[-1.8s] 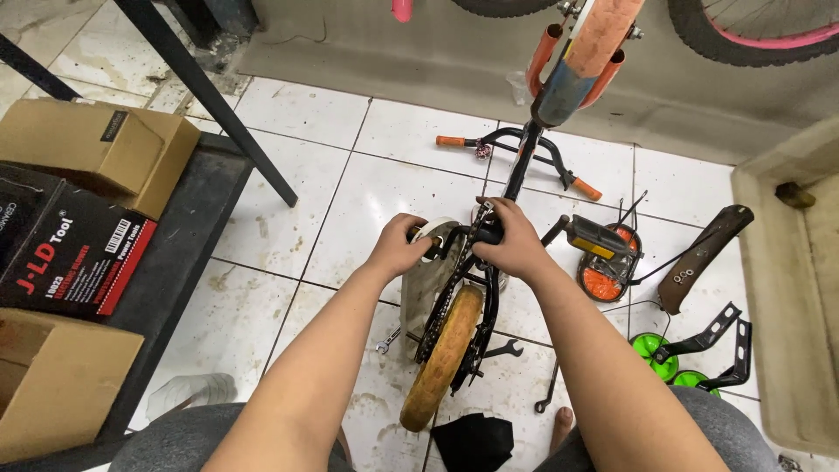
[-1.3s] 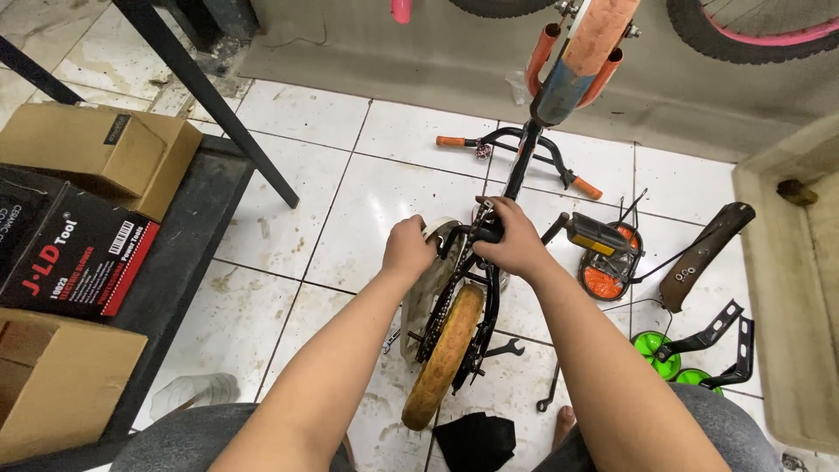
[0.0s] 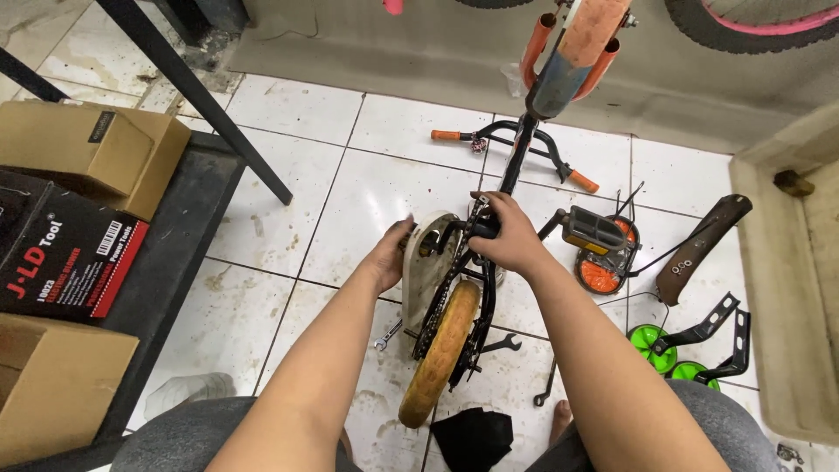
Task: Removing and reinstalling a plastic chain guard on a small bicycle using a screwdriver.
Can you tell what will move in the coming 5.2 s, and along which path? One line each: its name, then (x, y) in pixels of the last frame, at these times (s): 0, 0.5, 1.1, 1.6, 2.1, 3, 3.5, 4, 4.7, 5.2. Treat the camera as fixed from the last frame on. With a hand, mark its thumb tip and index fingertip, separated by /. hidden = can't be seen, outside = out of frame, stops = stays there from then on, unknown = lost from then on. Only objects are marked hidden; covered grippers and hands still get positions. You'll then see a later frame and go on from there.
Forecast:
small black children's bicycle: (492, 231) (490, 230) (484, 234) (487, 239) (486, 236) (485, 236) (485, 231) (490, 232) (516, 238) (520, 243)
white and blue plastic chain guard: (421, 269) (421, 269) (421, 269) (415, 284) (414, 277) (408, 280) (407, 276) (470, 315) stops
left hand: (419, 210)/(412, 223) (415, 230)/(412, 229) (417, 225)/(409, 234) (396, 222)/(405, 233) (396, 224)/(400, 219) (390, 227)/(400, 224) (388, 226)/(399, 223) (402, 230)/(396, 225) (438, 263)/(426, 258) (459, 287)/(436, 262)
right hand: (476, 243)/(474, 195) (475, 244)/(475, 195) (452, 259)/(465, 200) (403, 269)/(427, 225) (409, 280)/(426, 232) (399, 284)/(423, 230) (393, 283)/(427, 220) (486, 270)/(516, 273) (544, 299)/(543, 294) (500, 320)/(514, 292)

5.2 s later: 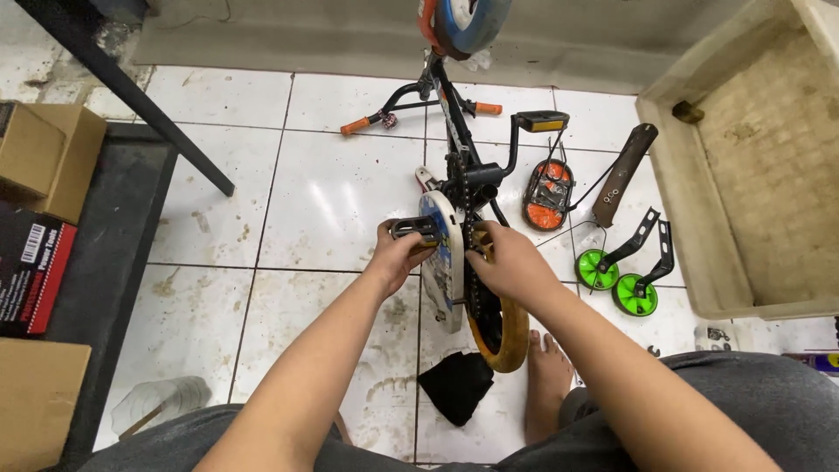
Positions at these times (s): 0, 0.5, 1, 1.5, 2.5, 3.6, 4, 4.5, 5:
white and blue plastic chain guard: (443, 257) (440, 256) (442, 252) (431, 255) (426, 255) (432, 258) (432, 258) (425, 258) (423, 259)
left hand: (425, 238)/(399, 222) (432, 247)/(407, 219) (436, 245)/(414, 215) (436, 241)/(413, 217) (435, 242)/(416, 217) (437, 232)/(420, 222) (430, 232)/(419, 218) (428, 240)/(420, 221) (423, 214)/(425, 213)
right hand: (469, 253)/(477, 228) (447, 250)/(464, 242) (433, 245)/(452, 229) (433, 238)/(459, 230) (440, 236)/(454, 230) (453, 243)/(468, 240) (458, 248)/(470, 239) (441, 239)/(457, 228) (436, 237)/(451, 230)

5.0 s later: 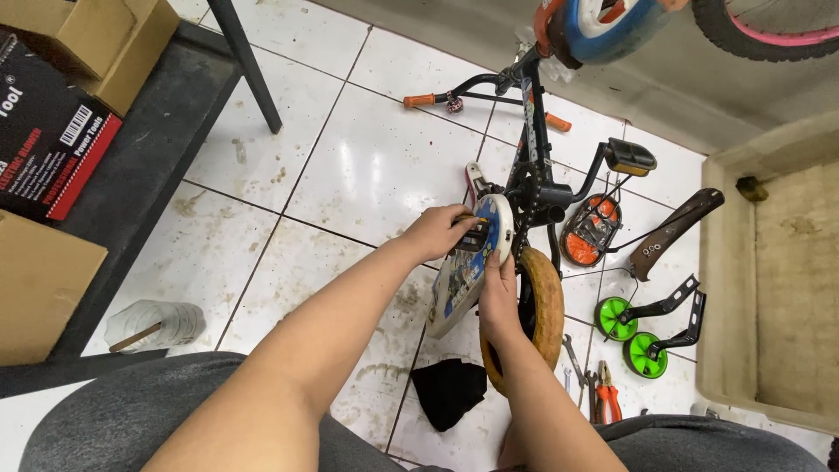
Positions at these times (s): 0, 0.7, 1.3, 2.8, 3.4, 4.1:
left hand: (474, 216)/(473, 215) (477, 224)/(476, 218) (479, 223)/(471, 224) (488, 222)/(466, 203) (503, 245)/(480, 187) (493, 190)/(491, 198)
right hand: (491, 248)/(501, 242) (489, 244)/(496, 237) (492, 239)/(496, 232) (482, 236)/(479, 234) (498, 242)/(491, 235) (486, 231)/(495, 211)

